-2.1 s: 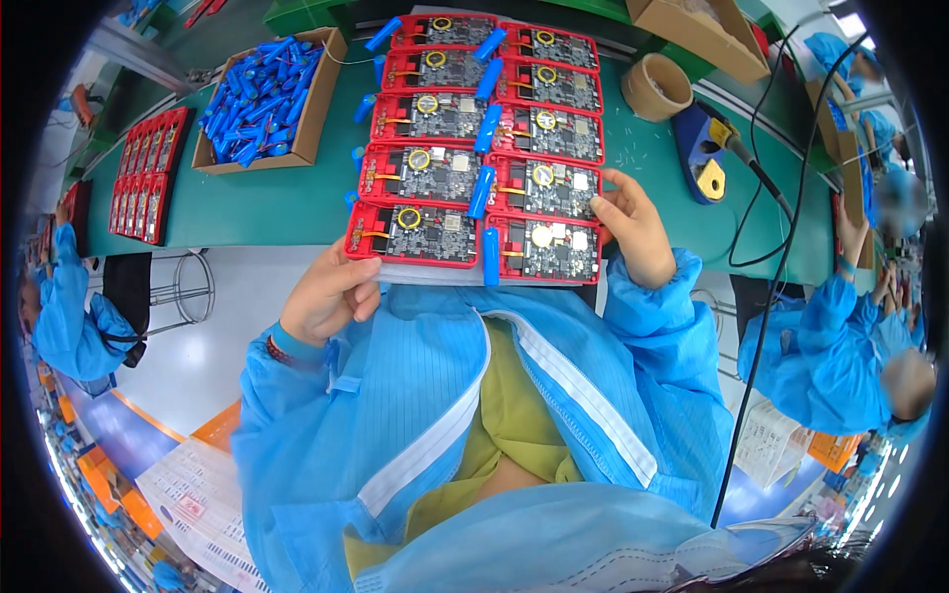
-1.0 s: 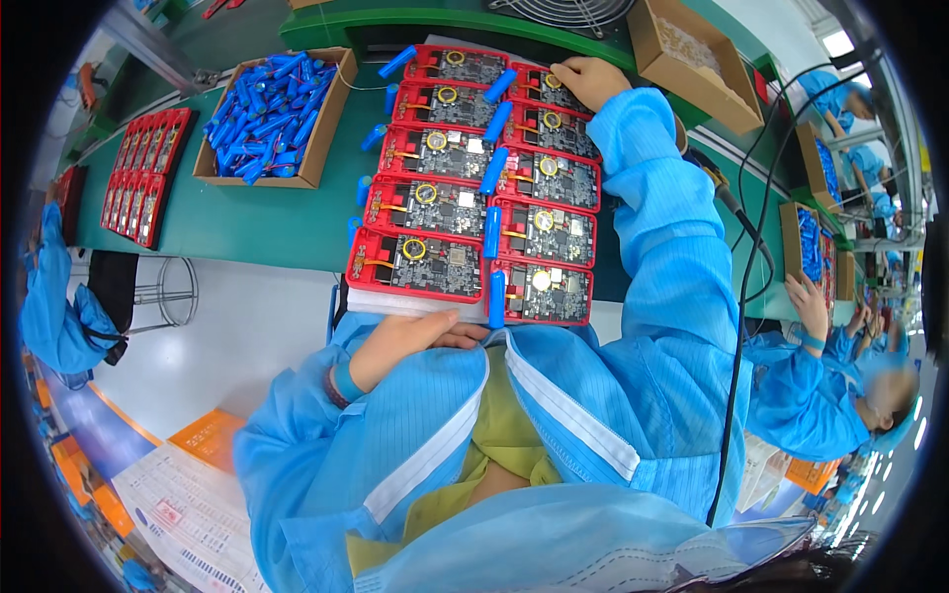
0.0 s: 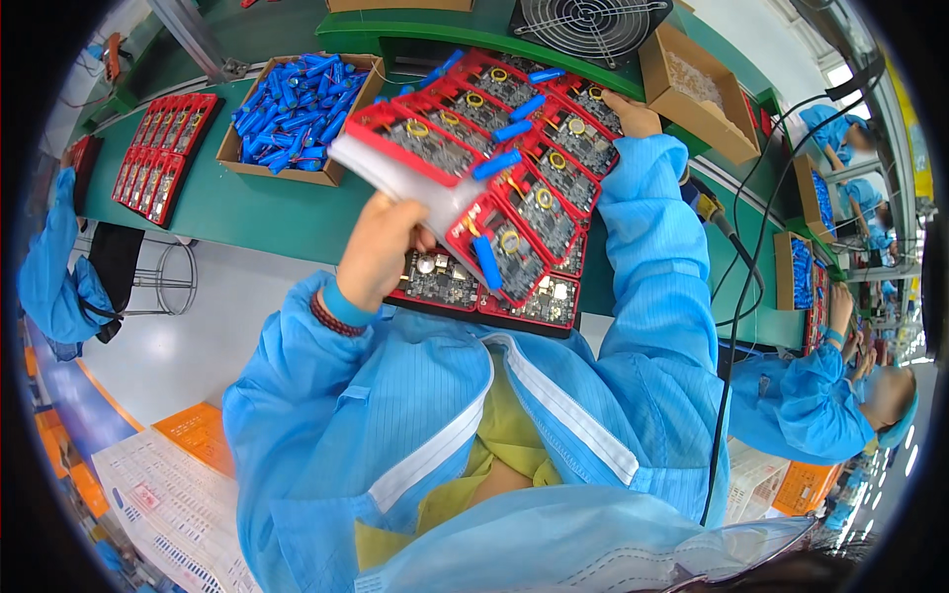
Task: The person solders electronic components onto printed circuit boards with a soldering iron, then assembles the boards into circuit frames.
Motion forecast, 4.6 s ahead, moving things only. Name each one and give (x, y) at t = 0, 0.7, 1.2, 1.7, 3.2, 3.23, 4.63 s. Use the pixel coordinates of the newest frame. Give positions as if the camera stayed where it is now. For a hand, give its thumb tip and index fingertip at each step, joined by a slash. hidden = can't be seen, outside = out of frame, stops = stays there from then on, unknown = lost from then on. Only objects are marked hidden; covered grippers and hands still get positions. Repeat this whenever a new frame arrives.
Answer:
foam sheet of red-framed circuit boards with blue batteries: (489, 160) (509, 114) (509, 115) (527, 86) (533, 76) (534, 73) hidden
black tray of red-framed circuit boards: (504, 282) (504, 282) (504, 282) (504, 282) (511, 205) (510, 203) (509, 192)
left hand: (422, 206)/(435, 201) (409, 86)/(424, 70) (463, 133)/(458, 92) (428, 57)/(443, 52) (451, 39)/(461, 34) (452, 36)/(462, 31) (470, 33)/(471, 29)
right hand: (602, 89)/(599, 86) (623, 97)/(624, 95) (634, 106)/(633, 106) (645, 105)/(639, 109) (570, 129)/(575, 103) (570, 126)/(574, 102) (485, 41)/(487, 30)

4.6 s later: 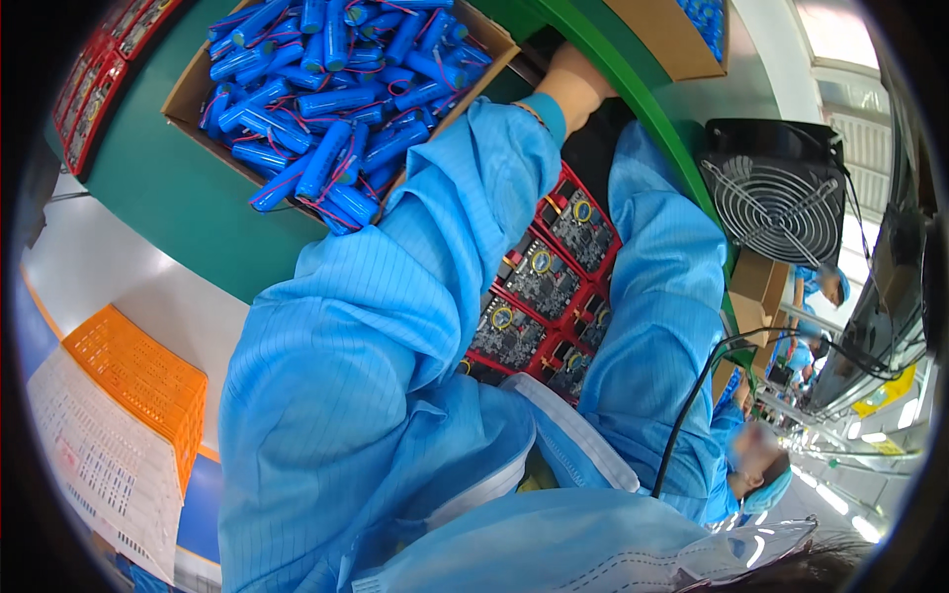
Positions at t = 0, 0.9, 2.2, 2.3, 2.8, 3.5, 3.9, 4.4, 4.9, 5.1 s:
black tray of red-framed circuit boards: (564, 289) (564, 289) (552, 283) (550, 277) (548, 272) (535, 258) (531, 252) (562, 299) stops
left hand: (623, 59)/(626, 55) (643, 68)/(645, 59) (581, 124)/(591, 105) (581, 124)/(590, 107) (569, 129)/(568, 90) (531, 231)/(553, 171) (575, 112)/(576, 87) (504, 132)/(509, 114) outside outside
right hand: (610, 56)/(619, 45) (641, 126)/(667, 111) (650, 233)/(669, 211) (645, 234)/(662, 214) (670, 227)/(681, 210) (671, 211)/(676, 189) (655, 216)/(657, 197) (683, 373)/(681, 350) (720, 374)/(714, 353) (717, 394)/(707, 375)

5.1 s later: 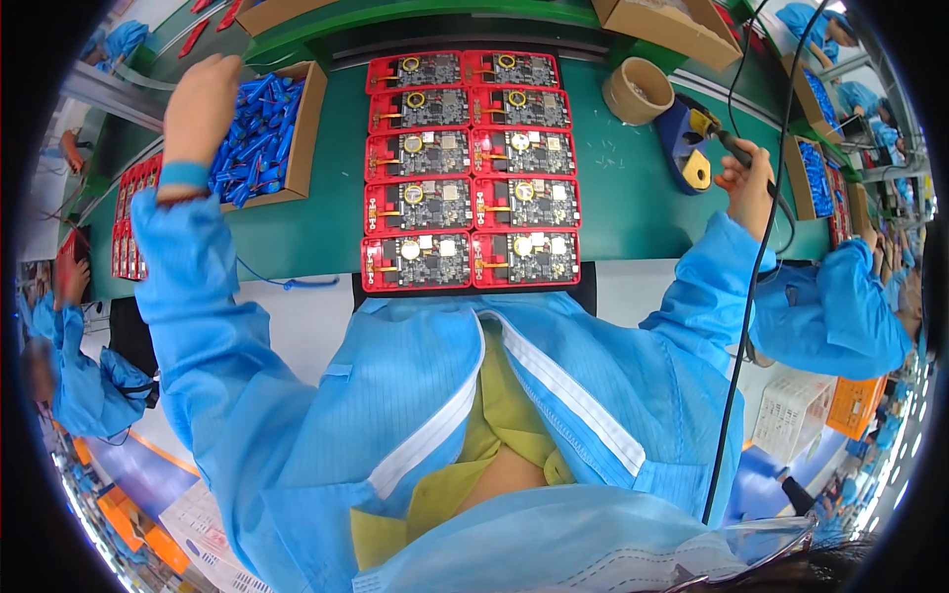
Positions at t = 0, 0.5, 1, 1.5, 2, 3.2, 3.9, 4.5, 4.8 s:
soldering iron: (737, 151) (590, 219) (555, 221) (448, 263) (432, 253) (430, 255) (455, 214) (439, 193) (432, 196)
solder wire: (252, 67) (358, 165) (291, 293) (264, 309) (272, 301) hidden (275, 271) (286, 242) (287, 237)
left hand: (230, 77)/(235, 68) (431, 258)/(442, 247) (361, 307)/(361, 296) (317, 311)/(313, 311) (325, 302)/(319, 300) unknown
right hand: (760, 153)/(737, 146) (588, 266)/(584, 246) (564, 262)/(562, 242) (489, 289)/(488, 269) (467, 277)/(472, 256) (468, 279)/(470, 257) (509, 237)/(501, 217) (475, 204)/(473, 194) (469, 209)/(469, 196)

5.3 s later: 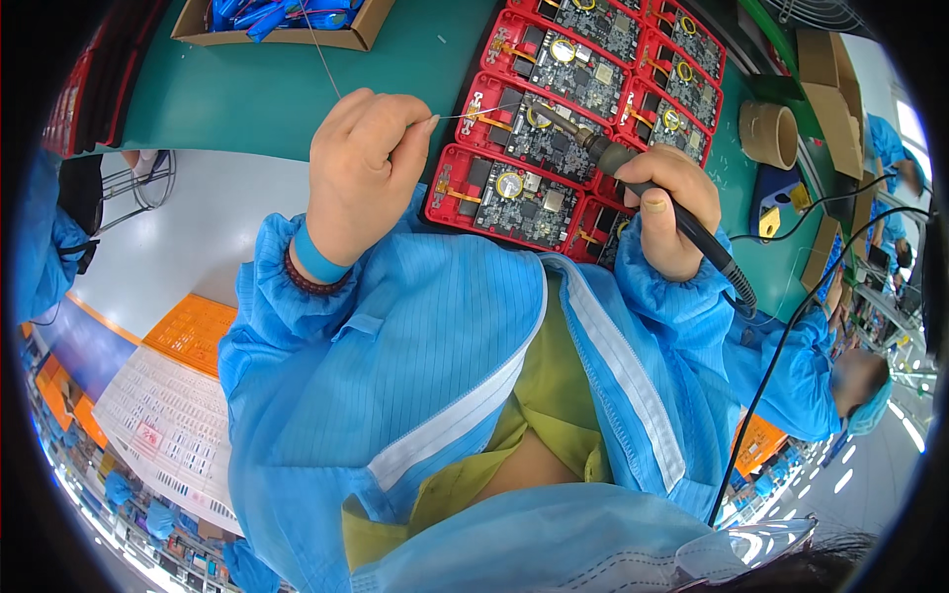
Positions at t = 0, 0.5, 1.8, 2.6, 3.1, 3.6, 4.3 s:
soldering iron: (623, 166) (658, 99) (642, 94) (669, 39) (658, 35) (659, 39) outside
solder wire: (340, 98) (377, 42) (391, 33) outside outside outside outside
left hand: (422, 123)/(418, 121) (457, 59)/(453, 59) (472, 49)/(465, 51) outside outside outside outside
right hand: (646, 195)/(633, 172) (680, 129)/(668, 111) (660, 116)/(651, 100) (681, 46)/(666, 38) (679, 44)/(658, 34) (672, 50)/(660, 41) outside

